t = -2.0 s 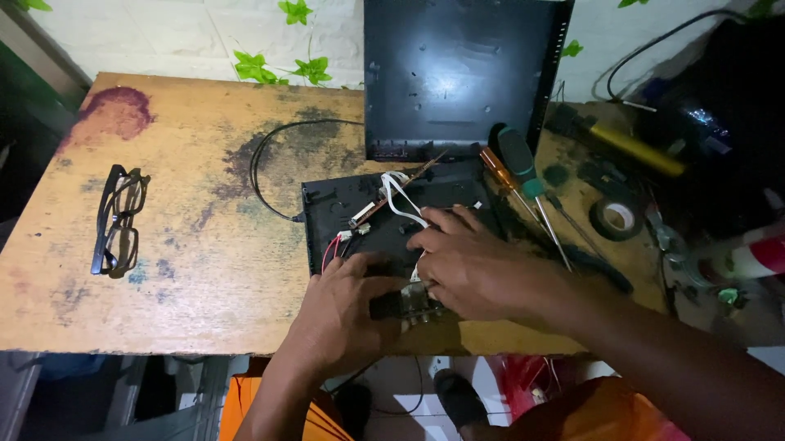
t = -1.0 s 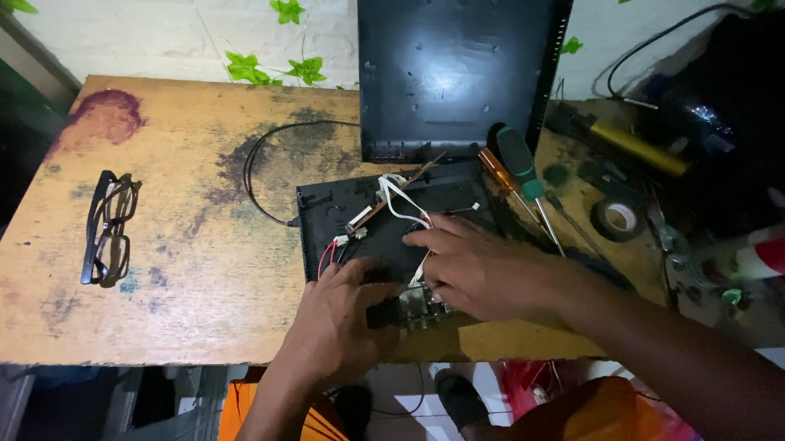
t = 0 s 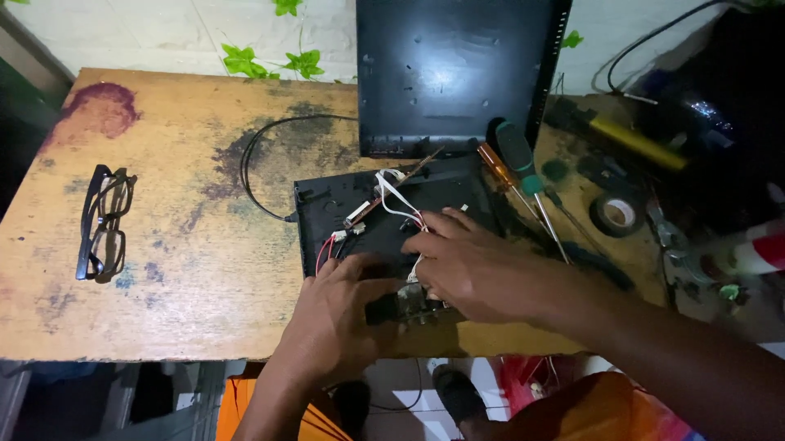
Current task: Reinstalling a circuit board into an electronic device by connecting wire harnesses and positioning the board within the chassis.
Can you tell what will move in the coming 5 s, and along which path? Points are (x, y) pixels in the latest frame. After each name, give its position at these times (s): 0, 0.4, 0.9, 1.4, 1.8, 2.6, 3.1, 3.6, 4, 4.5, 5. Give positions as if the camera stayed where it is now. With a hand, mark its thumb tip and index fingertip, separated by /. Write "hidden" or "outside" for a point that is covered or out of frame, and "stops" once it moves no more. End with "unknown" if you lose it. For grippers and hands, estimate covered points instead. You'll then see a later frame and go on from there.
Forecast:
green-handled screwdriver: (534, 187) (534, 187) (534, 187) (544, 184) (588, 153) (609, 252) (592, 279) (605, 286) stops
green circuit board: (423, 300) (437, 293) (470, 288) (469, 287) (467, 286) (463, 287) (458, 289) stops
left hand: (399, 332)/(408, 284) (403, 316)/(402, 272) (417, 292)/(397, 314) (415, 286)/(408, 314) (412, 283)/(401, 311) (419, 293)/(409, 311) (414, 293)/(403, 311) (414, 294)/(401, 308) (415, 299)/(406, 310) (408, 294)/(401, 319) (408, 327)/(418, 314)
right hand: (437, 293)/(433, 295) (454, 278)/(423, 280) (563, 242)/(569, 249) (563, 235)/(563, 235) (611, 233)/(612, 242) (498, 276)/(508, 276) (487, 293)/(483, 283) (495, 293)/(492, 288) stops

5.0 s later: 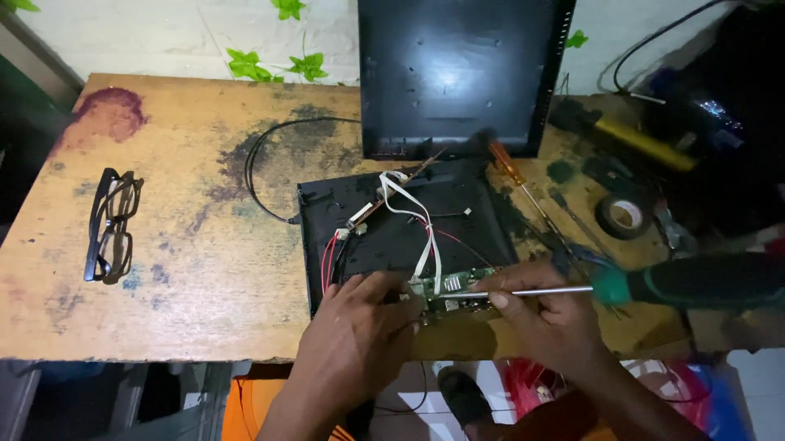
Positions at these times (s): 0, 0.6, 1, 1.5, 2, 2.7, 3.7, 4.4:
green-handled screwdriver: (610, 288) (605, 291) (603, 286) (608, 273) (602, 275) (606, 265) (599, 255) (605, 258)
left hand: (409, 329)/(420, 316) (408, 328)/(417, 317) (411, 332)/(422, 314) (417, 337)/(428, 305) stops
right hand: (495, 295)/(489, 286) (489, 302)/(495, 292) (489, 298)/(492, 290) (494, 286)/(502, 283) (489, 290)/(491, 283) (494, 282)/(490, 279) stops

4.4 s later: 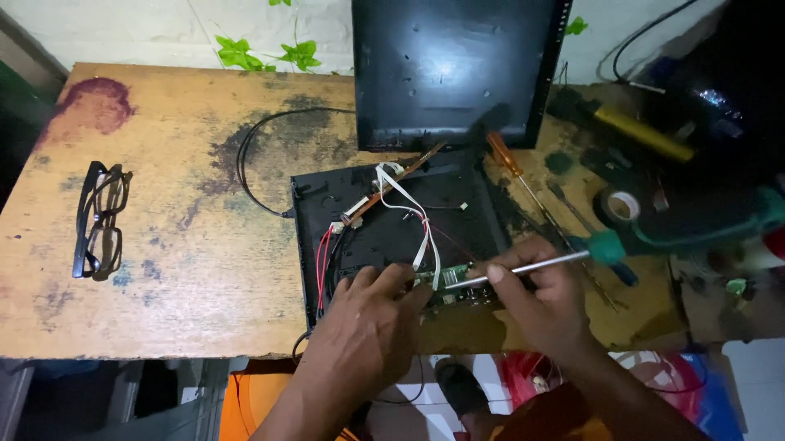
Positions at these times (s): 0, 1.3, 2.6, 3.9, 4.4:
green-handled screwdriver: (604, 249) (613, 282) (606, 270) (599, 267) (626, 235)
right hand: (492, 270)/(497, 272) (495, 293)/(496, 284) (490, 283)/(496, 281) (487, 284)/(495, 282) (512, 260)/(515, 259)

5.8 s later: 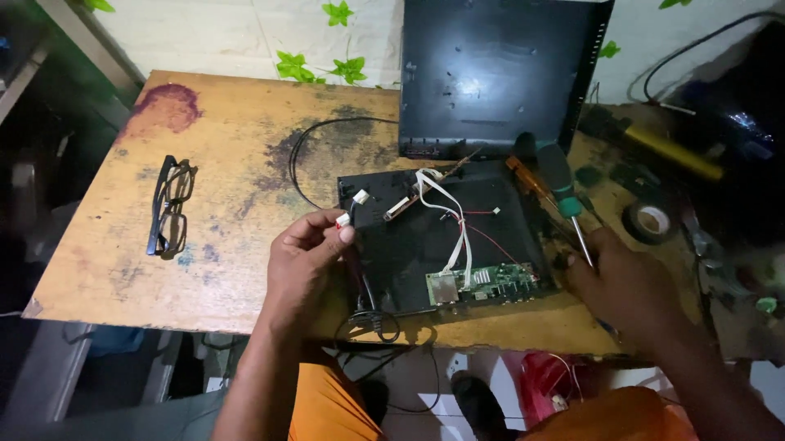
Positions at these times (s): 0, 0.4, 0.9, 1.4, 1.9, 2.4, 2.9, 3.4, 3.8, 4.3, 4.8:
black device cover: (497, 78) (497, 78) (497, 78) (497, 78) (497, 78) (497, 78) (497, 78) (497, 78) (497, 79) (476, 67) (441, 87)
red wire harness with white connector: (343, 220) (324, 222) (328, 227) (372, 233) (351, 220) (355, 218) stops
left hand: (350, 232)/(346, 220) (326, 235)/(326, 212) (326, 238)/(331, 214) (363, 238)/(371, 230) (347, 227)/(351, 216) (349, 229)/(351, 216) (354, 228)/(351, 223) (356, 226)/(353, 224) (357, 228)/(353, 230) (356, 224)/(351, 217) (358, 228)/(351, 221)
right hand: (571, 260)/(585, 251) (571, 262)/(585, 247) (572, 261)/(584, 249) (569, 259)/(583, 252) (570, 262)/(586, 260) (569, 267)/(584, 252) (553, 260)/(567, 240) (576, 185)/(583, 208) (548, 114)/(581, 111) (555, 91)/(563, 115) (515, 105)/(539, 130)

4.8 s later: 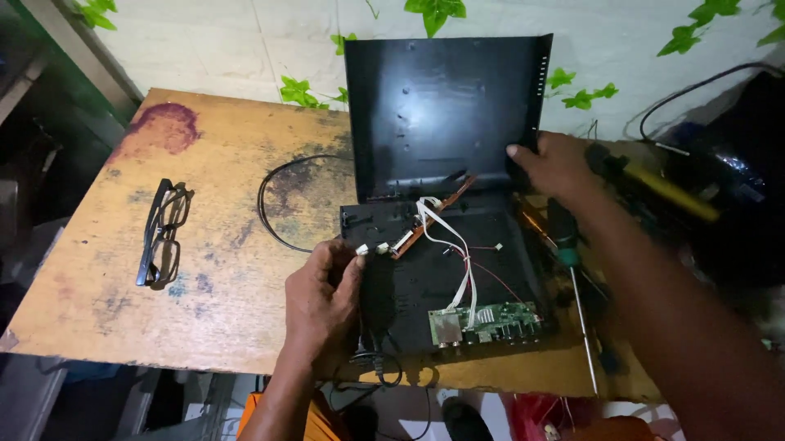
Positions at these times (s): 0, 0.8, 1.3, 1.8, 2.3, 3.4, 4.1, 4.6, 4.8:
narrow brown circuit board: (432, 218) (430, 216) (435, 218) (430, 216) (421, 220) (411, 224) (412, 222) (407, 216) (412, 210)
red wire harness with white connector: (362, 250) (366, 250) (366, 253) (363, 252) (363, 252) (367, 251) (386, 266) stops
left hand: (359, 261)/(353, 254) (363, 259)/(359, 253) (362, 262)/(358, 255) (358, 262)/(359, 249) (362, 260)/(361, 248) (365, 260)/(363, 250) (391, 277)/(372, 231) (411, 287)/(391, 265) (400, 280)/(386, 259)
right hand: (516, 139)/(539, 164) (437, 219)/(427, 211) (434, 229)/(442, 214) (436, 236)/(439, 213) (430, 238)/(437, 208) (422, 241)/(423, 195) (419, 236)/(423, 218) stops

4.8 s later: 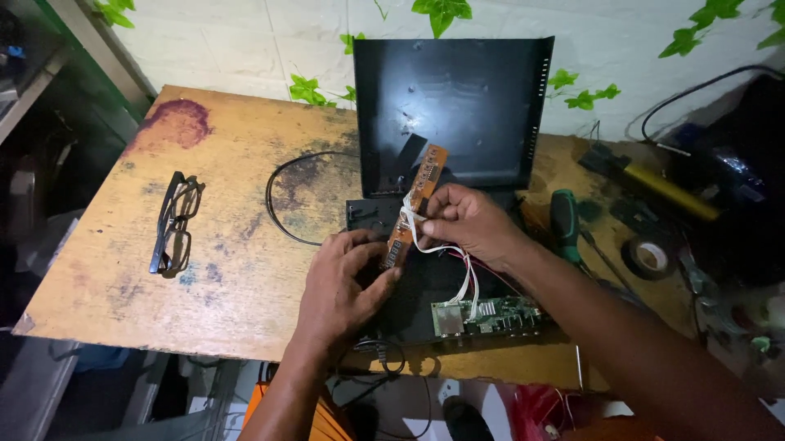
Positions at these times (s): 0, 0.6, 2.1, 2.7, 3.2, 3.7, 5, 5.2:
narrow brown circuit board: (415, 208) (411, 193) (411, 206) (445, 182) (424, 208) (421, 205) (412, 226) (417, 230)
thin black cable: (269, 187) (269, 187) (269, 187) (269, 187) (263, 194) (259, 156) (304, 215) (304, 215)
left hand: (402, 275)/(388, 255) (384, 260)/(377, 235) (378, 261)/(377, 230) (380, 269)/(380, 250) (377, 281)/(360, 285) (380, 270)/(379, 245) (372, 259)/(377, 236) (370, 266)/(376, 241)
right hand: (418, 229)/(424, 212) (429, 232)/(430, 209) (651, 418)/(605, 399) (337, 230)/(335, 227) (308, 237)/(310, 242) (285, 173)/(285, 169) (424, 301)/(416, 276) (427, 298)/(417, 276)

